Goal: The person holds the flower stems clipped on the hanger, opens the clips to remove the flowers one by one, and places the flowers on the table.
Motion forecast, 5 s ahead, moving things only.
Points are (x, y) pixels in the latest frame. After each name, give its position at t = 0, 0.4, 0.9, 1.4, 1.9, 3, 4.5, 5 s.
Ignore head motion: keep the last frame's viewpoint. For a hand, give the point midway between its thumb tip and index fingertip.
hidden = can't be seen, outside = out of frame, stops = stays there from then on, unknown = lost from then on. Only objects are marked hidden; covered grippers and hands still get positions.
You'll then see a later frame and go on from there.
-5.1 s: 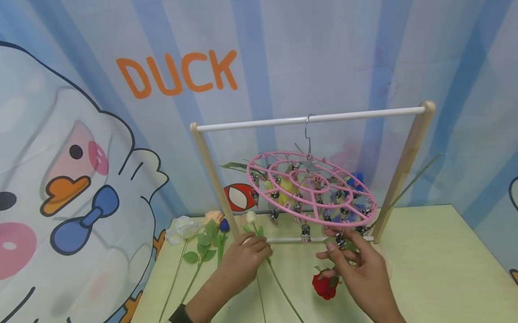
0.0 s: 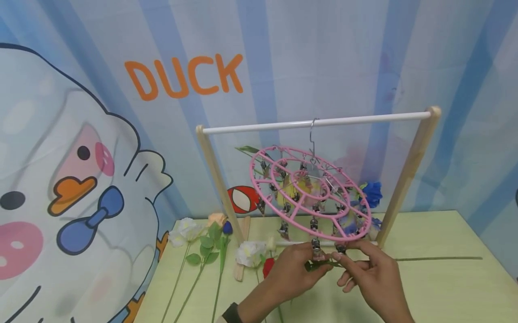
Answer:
red rose: (330, 261) (330, 265) (324, 266) (312, 264) (308, 264) (305, 275) (297, 286) (297, 286)
left hand: (325, 256) (326, 258) (319, 257) (309, 258) (303, 261) (303, 289) (275, 228) (248, 185)
right hand: (330, 243) (332, 242) (335, 241) (338, 236) (338, 234) (342, 230) (395, 217) (307, 213)

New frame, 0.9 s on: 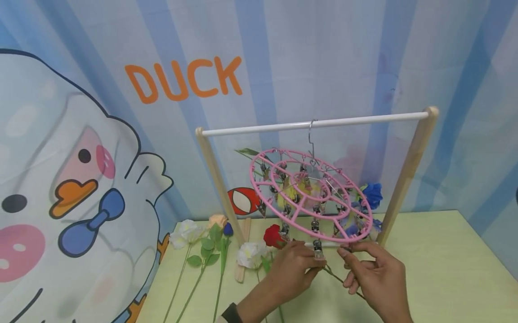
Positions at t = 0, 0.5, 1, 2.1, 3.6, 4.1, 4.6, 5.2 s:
pink round clip hanger: (311, 194) (313, 193) (313, 193) (314, 192) (318, 191) (316, 190) (320, 188) (326, 190)
red rose: (324, 266) (311, 265) (308, 265) (305, 276) (292, 289) stops
yellow flower: (287, 194) (287, 194) (287, 194) (287, 194) (287, 194) (287, 194) (275, 197) (268, 227)
left hand: (319, 258) (309, 259) (304, 262) (304, 290) (275, 229) (248, 187) (253, 187) (263, 199)
right hand: (335, 242) (338, 237) (338, 235) (342, 231) (395, 218) (305, 214) (316, 214) (354, 206)

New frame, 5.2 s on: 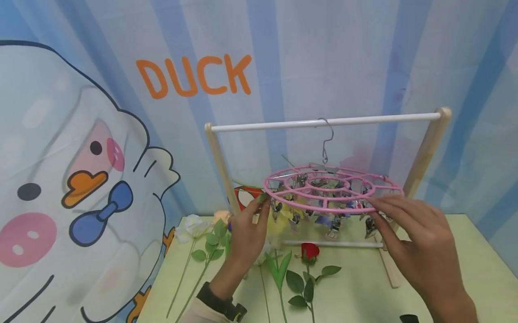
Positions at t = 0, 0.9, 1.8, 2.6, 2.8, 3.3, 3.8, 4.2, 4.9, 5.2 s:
pink round clip hanger: (333, 189) (346, 186) stops
yellow flower: (277, 223) (263, 242) (292, 251) (297, 251) (298, 251) (296, 245) (312, 240) (313, 244) (311, 237) (310, 236)
left hand: (269, 196) (308, 226) (349, 269) unknown
right hand: (362, 206) (403, 183) (315, 244) (318, 239) stops

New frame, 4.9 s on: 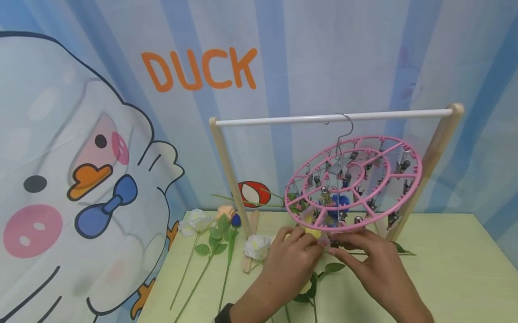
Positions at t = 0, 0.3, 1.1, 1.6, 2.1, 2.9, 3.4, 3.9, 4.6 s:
yellow flower: (315, 236) (314, 235) (310, 234) (306, 243) (306, 254) (323, 255) (337, 252) (345, 250) (350, 257)
left hand: (316, 245) (315, 242) (312, 244) (310, 256) (321, 273) (330, 273) (335, 266) (338, 257) (340, 259)
right hand: (324, 239) (324, 236) (326, 238) (328, 236) (319, 237) (330, 267) (347, 275) (358, 277) (361, 277)

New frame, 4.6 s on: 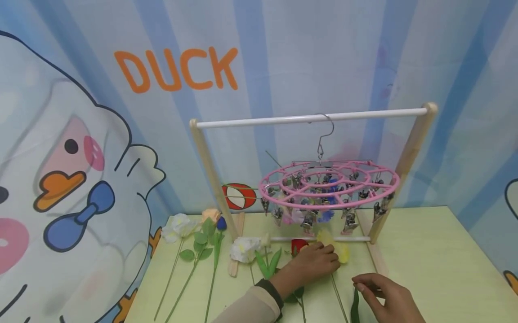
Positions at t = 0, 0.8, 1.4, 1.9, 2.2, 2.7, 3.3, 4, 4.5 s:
yellow flower: (335, 254) (321, 258) stops
pink flower: (294, 214) (294, 214) (294, 214) (294, 214) (294, 214) (294, 214) (294, 214) (279, 222) (269, 224)
left hand: (326, 256) (318, 249) (301, 240) (280, 230) (268, 224) (255, 214) (241, 203) (264, 223) (292, 245)
right hand: (346, 273) (339, 269) (333, 269) (327, 268) (327, 268) (329, 267) (329, 268) (318, 268) (323, 256)

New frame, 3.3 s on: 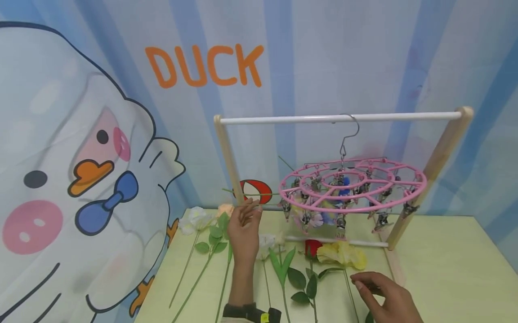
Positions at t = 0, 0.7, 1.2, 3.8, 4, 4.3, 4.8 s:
pink flower: (303, 215) (297, 221) (287, 223) hidden (296, 245) (297, 243) (294, 235)
left hand: (258, 200) (281, 221) (309, 245) unknown
right hand: (344, 271) (333, 271) (340, 259) (322, 239) stops

